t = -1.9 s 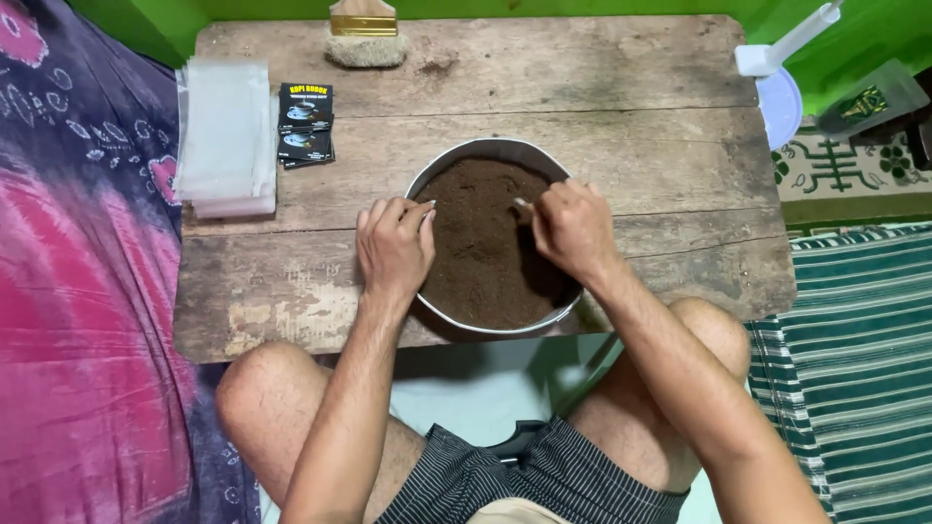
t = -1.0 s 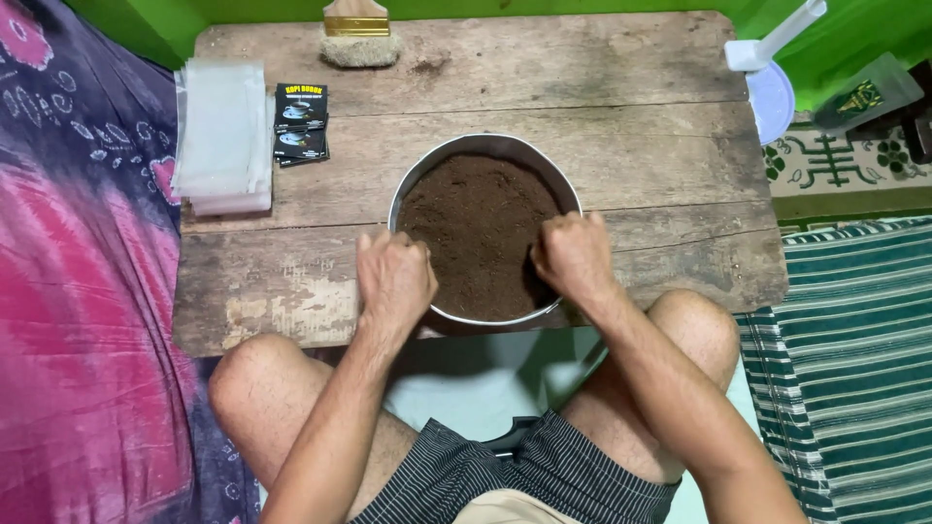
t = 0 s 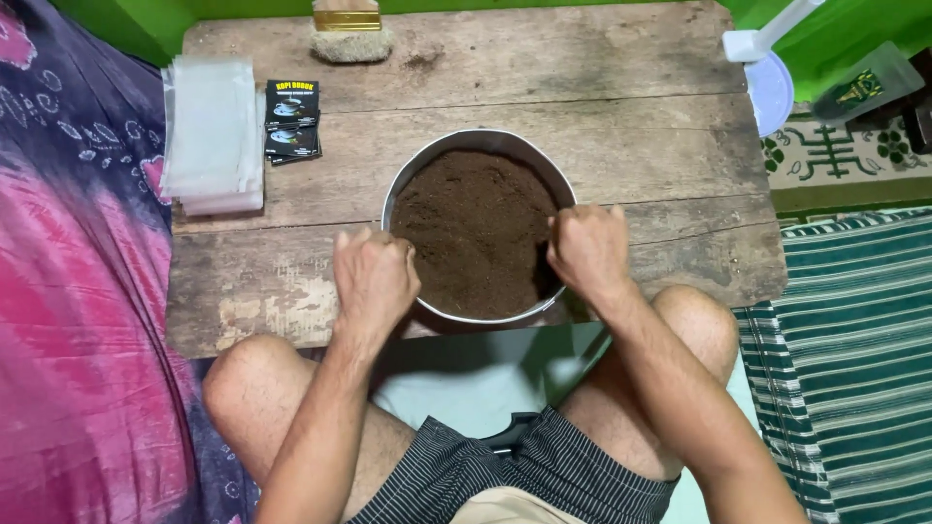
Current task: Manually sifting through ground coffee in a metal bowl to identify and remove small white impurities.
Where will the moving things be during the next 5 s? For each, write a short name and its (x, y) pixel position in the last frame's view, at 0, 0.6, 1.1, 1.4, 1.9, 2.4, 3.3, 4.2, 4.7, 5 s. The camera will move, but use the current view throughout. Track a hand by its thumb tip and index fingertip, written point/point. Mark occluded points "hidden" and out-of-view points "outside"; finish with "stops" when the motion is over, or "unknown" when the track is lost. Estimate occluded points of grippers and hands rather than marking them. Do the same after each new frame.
small metal spoon: (550, 223) (518, 252) (534, 234) (513, 238) (538, 218) (508, 240) (512, 242) (538, 209) (526, 207) (537, 186)
small metal spoon: (412, 252) (436, 262) (418, 233) (440, 244) (425, 233) (445, 246) (457, 247) (453, 234) (435, 200) (451, 213)
left hand: (405, 251)/(404, 254) (433, 269)/(426, 275) (411, 237)/(412, 240) (436, 249)/(436, 249) (420, 238)/(422, 238) (438, 250)/(441, 252) (451, 253)/(453, 251) (450, 239)/(452, 234) (431, 204)/(434, 201) (451, 215)/(451, 216)
right hand: (553, 226)/(565, 232) (526, 253)/(538, 261) (550, 224)/(558, 233) (519, 237)/(525, 245) (549, 209)/(555, 219) (514, 241)/(520, 249) (522, 239)/(528, 249) (552, 204)/(555, 211) (529, 218)/(536, 225) (543, 188)/(549, 195)

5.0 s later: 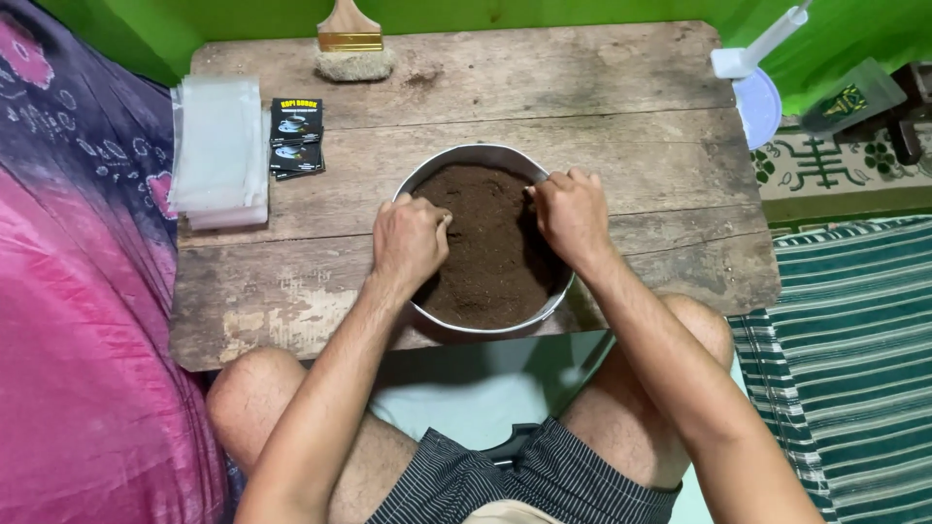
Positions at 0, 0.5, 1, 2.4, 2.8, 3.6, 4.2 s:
small metal spoon: (530, 191) (502, 213) (508, 182) (505, 209) (530, 200) (525, 222) (506, 229)
small metal spoon: (446, 218) (448, 197) (470, 207) (451, 218) (439, 233) (422, 236) (442, 241)
left hand: (446, 221)/(446, 221) (444, 198)/(444, 204) (463, 211)/(456, 218) (447, 221)/(447, 221) (433, 238)/(440, 235) (418, 242)/(420, 239) (433, 243)/(439, 240)
right hand: (536, 192)/(542, 199) (503, 217)/(508, 220) (516, 181)/(523, 185) (514, 205)/(520, 209) (541, 199)/(547, 204) (536, 217)/(540, 223) (520, 227)/(522, 233)

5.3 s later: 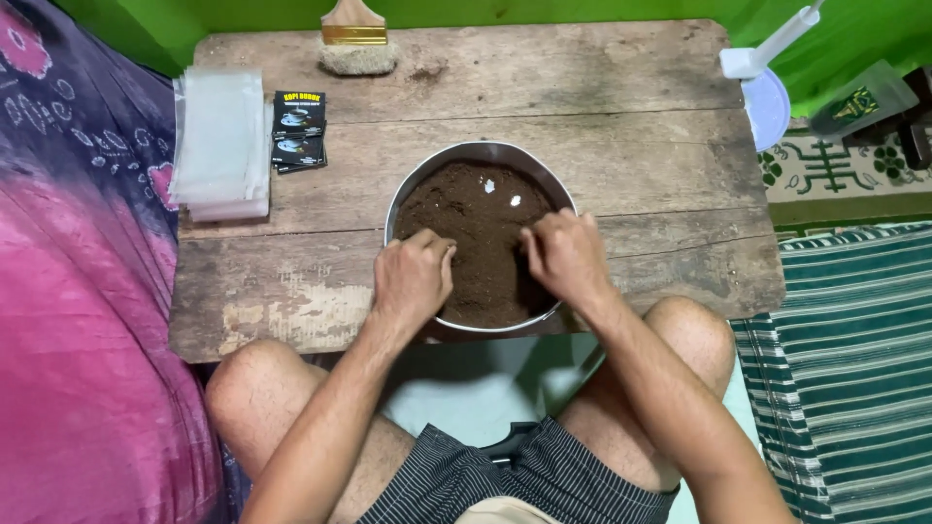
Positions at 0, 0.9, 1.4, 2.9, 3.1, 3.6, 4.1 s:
small metal spoon: (520, 240) (542, 193) (525, 195) (474, 168) (444, 199) (484, 182) (500, 196)
small metal spoon: (451, 247) (439, 228) (438, 225) (424, 198) (421, 198) (419, 199) (427, 204)
left hand: (447, 253)/(448, 251) (436, 239)/(439, 233) (435, 234)/(438, 228) (421, 209)/(423, 202) (416, 207)/(418, 202) (416, 209)/(417, 202) (424, 214)/(427, 207)
right hand: (530, 237)/(540, 244) (550, 200)/(552, 201) (535, 208)/(534, 201) (476, 172)/(480, 172) (454, 205)/(454, 203) (495, 183)/(498, 184) (509, 204)/(515, 210)

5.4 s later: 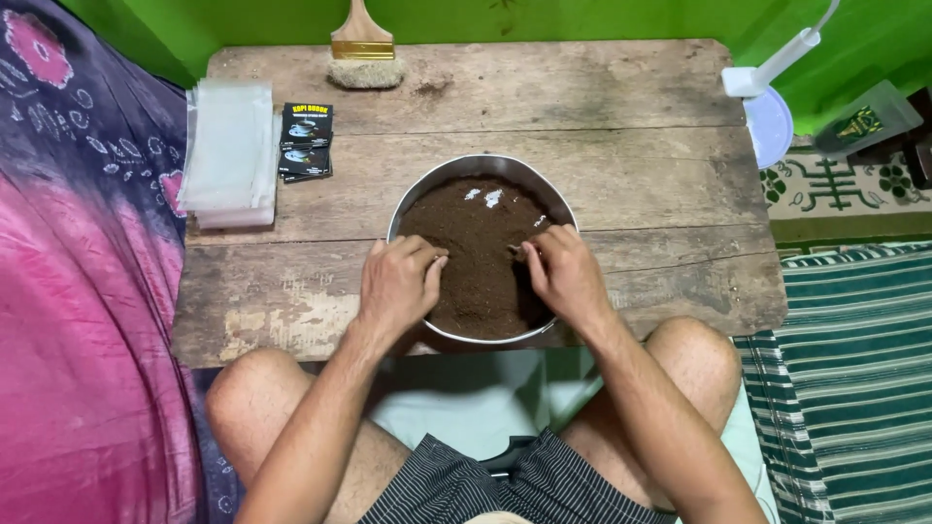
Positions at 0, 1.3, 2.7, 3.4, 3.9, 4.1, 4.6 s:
small metal spoon: (517, 250) (501, 278) (527, 319) (504, 308) (498, 315) (493, 326) (487, 330)
small metal spoon: (443, 255) (464, 289) (489, 312) (462, 321) (459, 319) (474, 289) (474, 285)
left hand: (439, 264)/(441, 261) (459, 285)/(459, 284) (487, 302)/(481, 307) (457, 313)/(451, 316) (452, 311)/(448, 312) (464, 283)/(458, 292) (466, 280)/(460, 287)
right hand: (529, 248)/(532, 252) (516, 276)/(514, 276) (531, 308)/(540, 315) (516, 306)/(531, 309) (511, 318)/(519, 319) (500, 319)/(505, 321) (499, 330)/(500, 331)

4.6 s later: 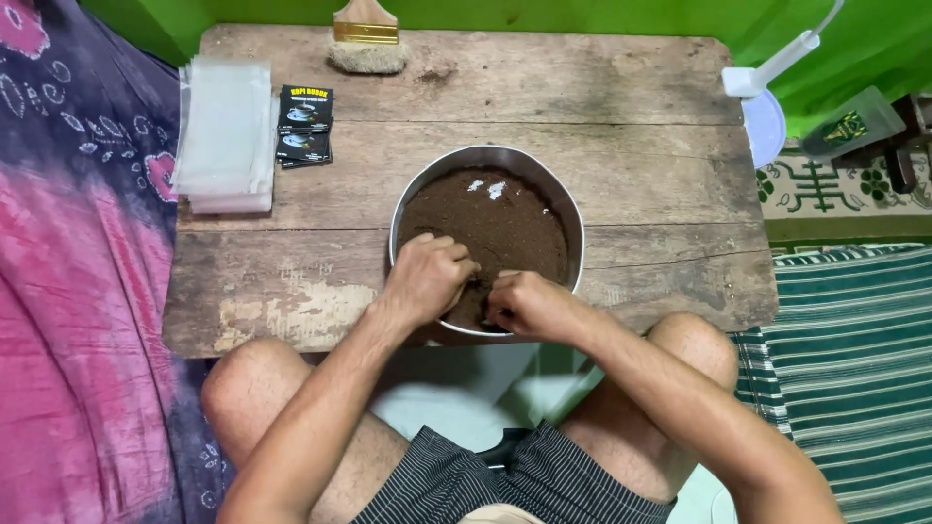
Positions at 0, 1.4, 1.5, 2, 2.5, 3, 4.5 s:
small metal spoon: (488, 319) (443, 307) (434, 289) (435, 267) (430, 255) (432, 243) (534, 235)
small metal spoon: (475, 274) (418, 230) (420, 234) (418, 230) (406, 216) (408, 217) (428, 227)
left hand: (467, 268)/(461, 275) (415, 237)/(416, 233) (418, 241)/(419, 237) (416, 234)/(416, 232) (404, 219)/(405, 219) (403, 218)/(405, 217) (423, 226)/(424, 224)
right hand: (500, 319)/(501, 320) (451, 312)/(459, 310) (439, 282)/(451, 284) (446, 268)/(459, 270) (441, 259)/(456, 263) (443, 246)/(461, 255) (544, 230)/(536, 221)

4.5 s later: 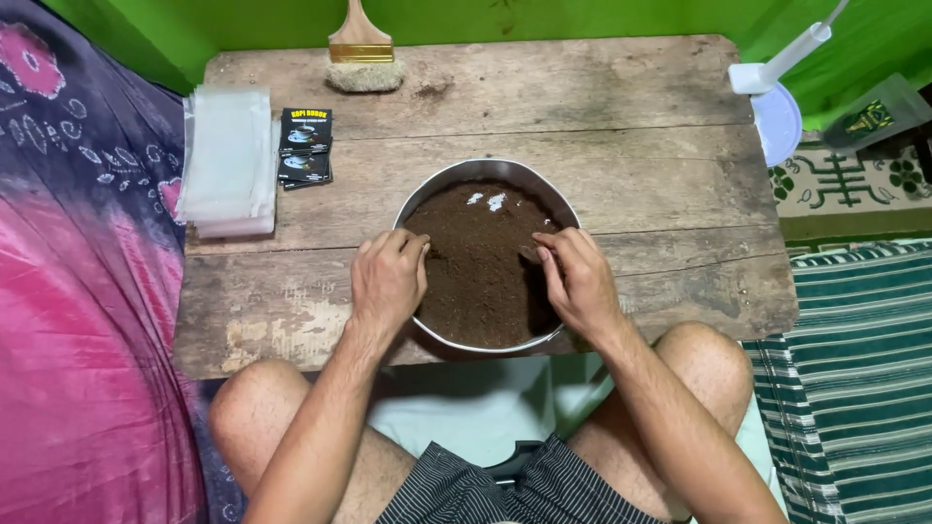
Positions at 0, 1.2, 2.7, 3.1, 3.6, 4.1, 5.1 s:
small metal spoon: (533, 253) (554, 248) (506, 252) (502, 256) (526, 255) (565, 247) (517, 272)
small metal spoon: (428, 247) (427, 257) (444, 258) (445, 262) (440, 265) (423, 263) (458, 275)
left hand: (422, 247)/(424, 245) (421, 261)/(423, 260) (439, 263)/(444, 262) (441, 268)/(444, 266) (432, 264)/(431, 265) (417, 265)/(416, 267) (452, 281)/(454, 282)
right hand: (543, 249)/(534, 240) (561, 246)/(557, 238) (511, 258)/(506, 251) (508, 262)/(502, 257) (537, 255)/(531, 248) (572, 249)/(568, 242) (522, 278)/(516, 271)

